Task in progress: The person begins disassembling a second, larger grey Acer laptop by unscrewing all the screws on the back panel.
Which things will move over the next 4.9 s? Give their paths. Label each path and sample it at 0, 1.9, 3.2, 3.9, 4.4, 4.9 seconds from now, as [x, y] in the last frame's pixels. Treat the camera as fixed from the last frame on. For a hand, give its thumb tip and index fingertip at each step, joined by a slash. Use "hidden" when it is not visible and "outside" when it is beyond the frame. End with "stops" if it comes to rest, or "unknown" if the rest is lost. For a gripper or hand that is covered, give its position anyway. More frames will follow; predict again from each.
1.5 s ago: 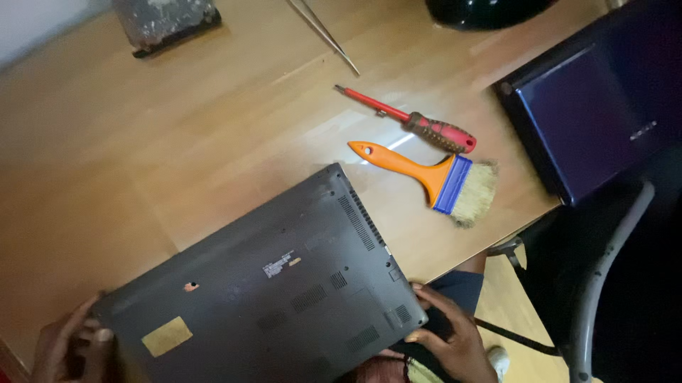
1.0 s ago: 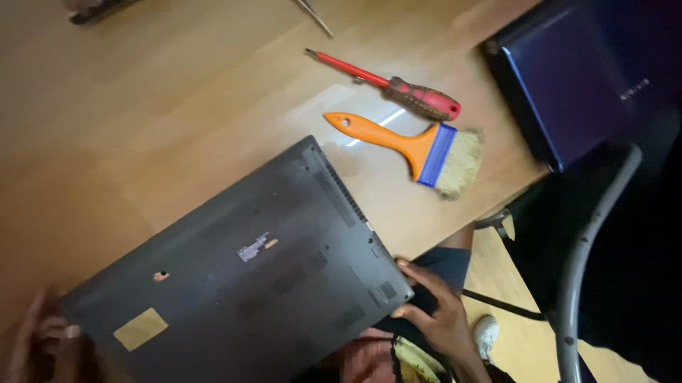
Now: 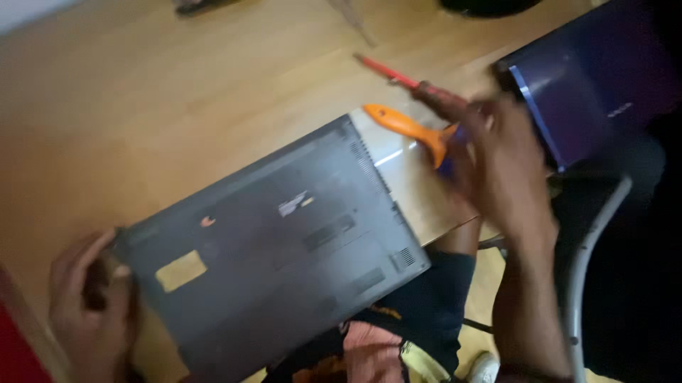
red screwdriver: [418, 89] [435, 363] [337, 377] [296, 364] hidden hidden
left hand: [119, 268]/[112, 241] [298, 345]/[259, 299] [286, 347]/[254, 297] [289, 347]/[255, 301] outside outside
right hand: [457, 146]/[441, 103] outside/[463, 368] outside outside outside outside

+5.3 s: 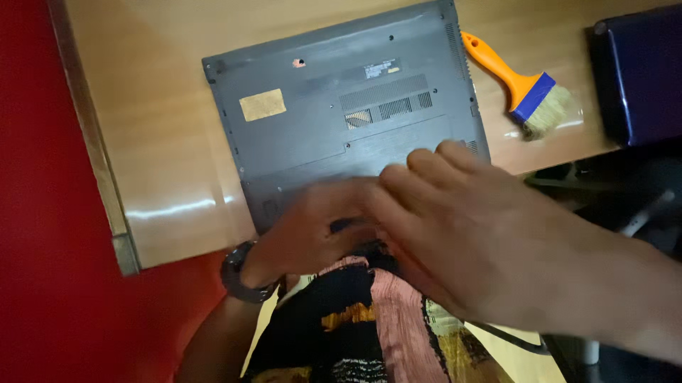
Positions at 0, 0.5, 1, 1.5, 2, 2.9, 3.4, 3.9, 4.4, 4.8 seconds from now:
red screwdriver: hidden hidden hidden [379, 205] [382, 204] [387, 202] [391, 199] [396, 190] [403, 189] [400, 184]
left hand: [383, 230]/[386, 223] [384, 213]/[393, 200] [389, 225]/[399, 196] [400, 223]/[402, 193] [401, 220]/[389, 194] [388, 220]/[395, 186] [389, 220]/[399, 182] [398, 217]/[392, 184] [390, 213]/[392, 183] [396, 207]/[402, 175]
right hand: [383, 255]/[375, 221] [379, 241]/[401, 210] [372, 244]/[398, 205] [380, 239]/[394, 206] [359, 245]/[377, 189] [367, 242]/[375, 183] [367, 228]/[395, 183] [375, 228]/[403, 183] [380, 216]/[411, 179] [382, 209]/[393, 170]

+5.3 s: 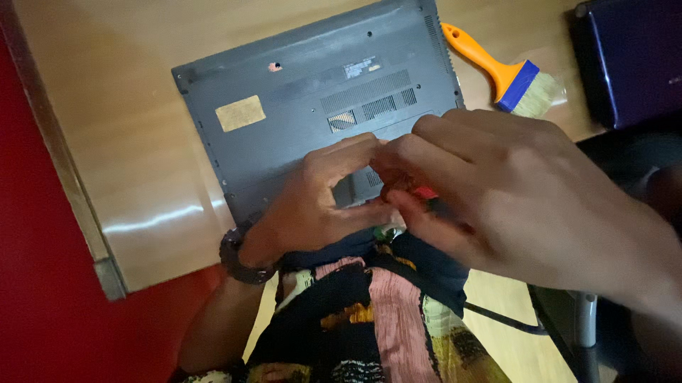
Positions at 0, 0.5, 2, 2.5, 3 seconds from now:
grey Acer laptop: [323, 113] [323, 113] [323, 113] [329, 115] [335, 130]
red screwdriver: [407, 189] [487, 214] [505, 249] [524, 214] [538, 187]
left hand: [404, 215]/[408, 173] [338, 219]/[336, 176] [334, 220]/[333, 188] [329, 212]/[344, 190] [331, 235]/[340, 197]
right hand: [395, 211]/[398, 179] [523, 225]/[508, 199] [552, 238]/[551, 233] unknown

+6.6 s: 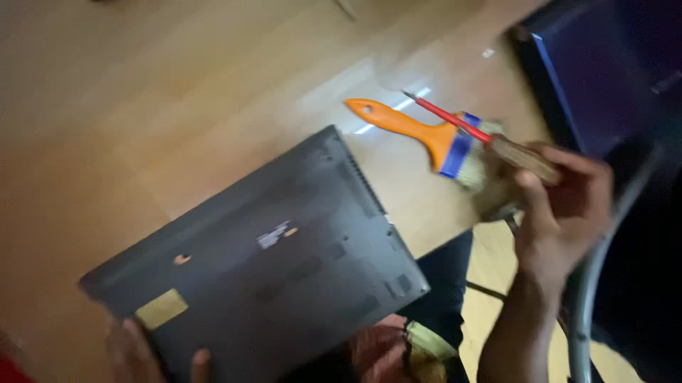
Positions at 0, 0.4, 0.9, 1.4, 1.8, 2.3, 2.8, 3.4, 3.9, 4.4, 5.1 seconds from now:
grey Acer laptop: [261, 271] [261, 271] [261, 271] [261, 271] [261, 271] [261, 271] [261, 271] [261, 271] [261, 271] [224, 274] [219, 286]
red screwdriver: [491, 141] [473, 195] [447, 234] [415, 145] [393, 106] [361, 126] [326, 172] stops
grey laptop access panel: [304, 330] [304, 330] [304, 330] [304, 330] [304, 330] [304, 330] [304, 330] [304, 330] [304, 330] [267, 333] [261, 348]
left hand: [206, 353]/[127, 328] [177, 355]/[129, 326] [179, 356]/[132, 326] [178, 355]/[124, 327] [152, 367]/[102, 349] [162, 381]/[112, 356] outside outside outside outside outside
right hand: [524, 174]/[555, 161] [541, 214]/[560, 192] [539, 237]/[550, 210] [478, 157]/[470, 142] [460, 123]/[473, 110] [439, 139]/[442, 93] outside outside outside outside outside

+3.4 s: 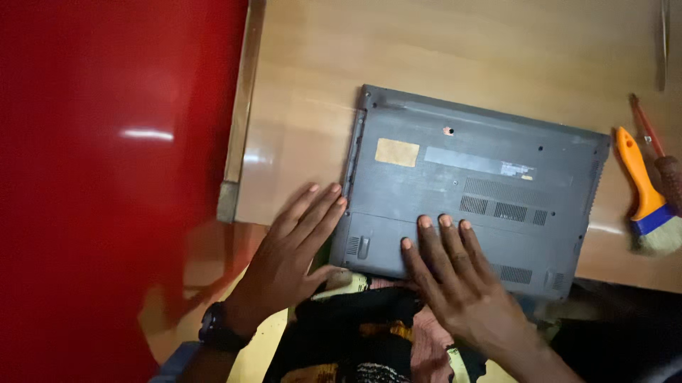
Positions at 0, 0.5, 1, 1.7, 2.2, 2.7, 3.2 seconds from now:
grey Acer laptop: [469, 191] [469, 191] [456, 172] [457, 174] [462, 175] [459, 178] [454, 173]
grey laptop access panel: [456, 257] [456, 257] [437, 238] [437, 244] [441, 245] [448, 245] [448, 236]
left hand: [341, 275]/[344, 207] [350, 275]/[344, 206] [337, 241]/[320, 187] [343, 247]/[319, 189] [352, 250]/[325, 193] [354, 249]/[326, 196] [352, 244]/[320, 193]
right hand: [414, 290]/[407, 249] [412, 293]/[413, 231] [404, 273]/[405, 221] [395, 268]/[403, 215] [379, 258]/[382, 216] [376, 260]/[382, 226] [387, 262]/[385, 229]

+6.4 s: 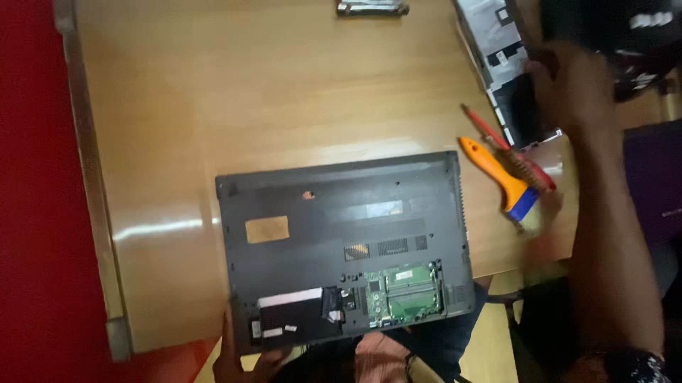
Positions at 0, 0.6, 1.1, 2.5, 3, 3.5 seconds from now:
grey laptop access panel: [506, 59] [476, 103] stops
left hand: [275, 350]/[230, 310] [282, 355]/[230, 310] [287, 353]/[234, 303] [273, 362]/[227, 312] [247, 369]/[227, 312] [250, 370]/[231, 312]
right hand: [530, 70]/[535, 55] [371, 286]/[341, 220] [372, 287]/[340, 238] [313, 356]/[314, 343] stops

